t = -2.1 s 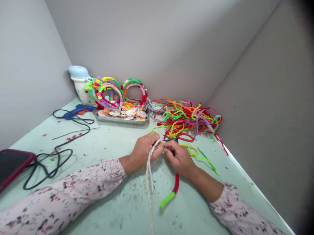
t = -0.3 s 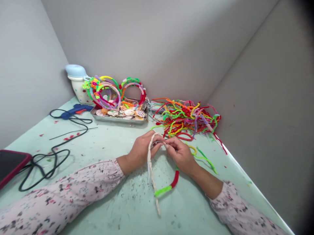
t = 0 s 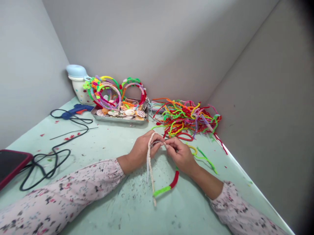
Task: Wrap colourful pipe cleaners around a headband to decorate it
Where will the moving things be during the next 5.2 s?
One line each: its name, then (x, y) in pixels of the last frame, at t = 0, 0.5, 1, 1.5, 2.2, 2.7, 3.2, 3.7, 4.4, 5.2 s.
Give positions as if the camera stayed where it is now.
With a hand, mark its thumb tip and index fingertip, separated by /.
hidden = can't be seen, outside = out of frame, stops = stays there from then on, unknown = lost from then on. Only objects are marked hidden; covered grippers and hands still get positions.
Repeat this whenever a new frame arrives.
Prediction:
partly wrapped headband: (165, 145) (165, 144) (165, 143) (165, 143) (170, 135) (168, 138) (172, 134) (170, 138) (169, 146) (167, 147)
pale pink pipe cleaner: (149, 162) (149, 160) (149, 160) (149, 158) (150, 114) (152, 141) (135, 126) (141, 130) (140, 138) (134, 139)
left hand: (162, 143)/(164, 143) (161, 142)/(163, 142) (162, 142)/(165, 141) (162, 142)/(163, 142) (152, 129)/(150, 116) (160, 134)/(160, 141) (161, 130)/(159, 138) (161, 138)/(164, 136) (164, 146)/(161, 146) (162, 146)/(161, 147)
right hand: (167, 146)/(165, 146) (167, 145)/(165, 145) (167, 145)/(165, 144) (167, 145)/(165, 144) (173, 138)/(170, 136) (171, 141)/(169, 138) (178, 138)/(172, 138) (176, 142)/(172, 137) (167, 148)/(164, 148) (165, 150)/(163, 151)

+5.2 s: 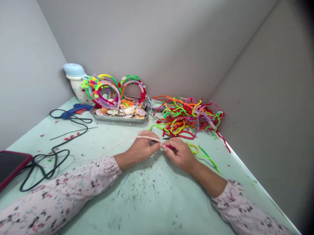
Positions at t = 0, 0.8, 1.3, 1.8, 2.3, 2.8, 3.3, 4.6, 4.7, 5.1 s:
partly wrapped headband: (167, 146) (168, 147) (167, 148) (166, 151) (165, 153) (170, 146) (172, 147) (169, 147) stops
pale pink pipe cleaner: (133, 138) (135, 135) (134, 134) (132, 133) (130, 129) (140, 118) (134, 122) (138, 124) (141, 123) (146, 119)
left hand: (162, 144)/(161, 146) (162, 145)/(162, 148) (161, 146)/(162, 150) (158, 148)/(158, 153) (159, 150)/(157, 153) (163, 146)/(164, 144) (164, 146)/(170, 145) (161, 146)/(165, 146) stops
right hand: (165, 148)/(163, 150) (166, 148)/(164, 150) (164, 150)/(165, 152) (163, 152)/(165, 155) (163, 154)/(166, 159) (169, 147)/(169, 149) (170, 148)/(170, 150) (167, 147)/(167, 148) stops

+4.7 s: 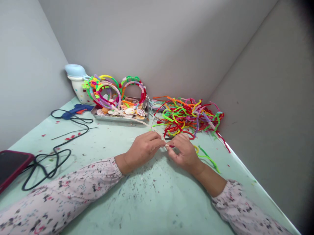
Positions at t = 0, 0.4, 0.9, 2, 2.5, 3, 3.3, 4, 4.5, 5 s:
partly wrapped headband: (169, 146) (168, 147) (167, 147) (167, 146) (171, 139) (172, 139) (168, 142) (167, 145) (165, 148) (172, 137)
pale pink pipe cleaner: (142, 123) (147, 119) (147, 117) (156, 119) (160, 118) (136, 135) (137, 139) (135, 137) (135, 138) (140, 132)
left hand: (161, 145)/(165, 146) (161, 146)/(163, 147) (162, 145)/(163, 146) (161, 144)/(165, 145) (155, 141)/(165, 134) (163, 141)/(166, 138) (165, 143)/(167, 143) (163, 145)/(163, 148) (161, 148)/(160, 150) (167, 150)/(167, 142)
right hand: (168, 147)/(167, 148) (167, 148)/(167, 149) (166, 148)/(167, 149) (167, 147)/(166, 148) (173, 142)/(171, 142) (173, 141)/(171, 142) (169, 144)/(167, 145) (168, 148)/(166, 149) (167, 148)/(169, 153) (172, 140)/(171, 143)

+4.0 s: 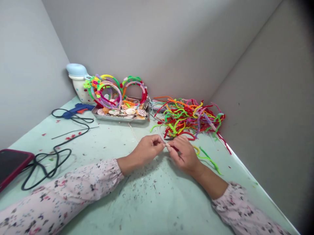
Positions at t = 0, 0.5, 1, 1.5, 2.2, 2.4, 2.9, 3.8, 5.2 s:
partly wrapped headband: (168, 146) (166, 149) (173, 138) (172, 142) (168, 146) (168, 147) (167, 147) stops
pale pink pipe cleaner: (136, 137) (136, 138) (141, 132) (141, 116) (136, 140) (137, 136) (136, 130) (140, 125) (146, 125)
left hand: (164, 145)/(164, 148) (162, 148)/(161, 151) (168, 150)/(168, 142) (161, 140)/(166, 134) (164, 147)/(167, 144) (164, 146)/(165, 145) (163, 147)/(164, 145) (162, 145)/(164, 147) (161, 144)/(159, 150)
right hand: (169, 148)/(167, 150) (168, 149)/(170, 153) (173, 141)/(172, 143) (173, 146)/(171, 148) (169, 149)/(164, 149) (168, 148)/(164, 147) (168, 148)/(166, 150) (168, 148)/(166, 149) (166, 150)/(165, 151)

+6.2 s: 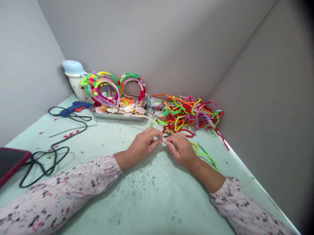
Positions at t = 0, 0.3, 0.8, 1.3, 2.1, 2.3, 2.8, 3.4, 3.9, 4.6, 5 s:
partly wrapped headband: (166, 142) (166, 141) (165, 140) (165, 141) (164, 142) (164, 142) (164, 142) (164, 141) (165, 140) (165, 140) (174, 131)
pale pink pipe cleaner: (146, 117) (147, 118) (146, 121) (147, 115) (150, 116) (150, 117) (151, 118) (152, 119) (146, 121) (146, 121) (149, 126)
left hand: (161, 142)/(162, 140) (161, 140)/(164, 139) (161, 140)/(164, 139) (160, 139)/(163, 140) (160, 140)/(162, 142) (158, 140)/(160, 142) (158, 140)/(160, 143) (158, 139)/(160, 142) (159, 138)/(162, 140) (159, 138)/(161, 141) (164, 148)/(166, 146)
right hand: (167, 143)/(165, 144) (167, 142)/(164, 143) (167, 143)/(164, 143) (166, 143)/(164, 144) (166, 144)/(164, 144) (165, 144)/(163, 144) (166, 144)/(163, 144) (166, 143)/(164, 143) (167, 142)/(165, 142) (166, 143)/(163, 142) (176, 135)/(173, 133)

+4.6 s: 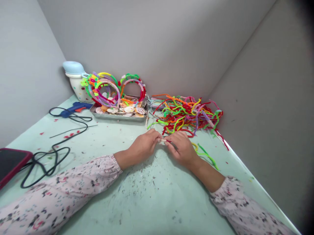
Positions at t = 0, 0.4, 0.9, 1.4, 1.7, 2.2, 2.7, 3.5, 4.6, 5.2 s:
partly wrapped headband: (165, 140) (174, 132) (173, 138) (171, 142) (170, 143) (170, 144) (168, 144) (168, 144) (168, 145) (167, 147)
pale pink pipe cleaner: (147, 122) (150, 127) (131, 127) (134, 146) (133, 131) (142, 118) (150, 115) (154, 120) (159, 121) (160, 121)
left hand: (159, 139)/(162, 141) (165, 148)/(167, 146) (160, 138)/(165, 134) (164, 142)/(166, 138) (164, 142)/(166, 139) (164, 143)/(164, 140) (166, 144)/(164, 143) (165, 144)/(162, 144) (164, 141)/(162, 146) (164, 142)/(162, 147)
right hand: (166, 144)/(164, 142) (176, 135)/(173, 133) (174, 142)/(171, 140) (171, 145)/(168, 144) (171, 145)/(168, 144) (170, 146)/(167, 145) (170, 147)/(167, 145) (169, 147)/(167, 146) (168, 149)/(166, 148) (166, 149)/(165, 150)

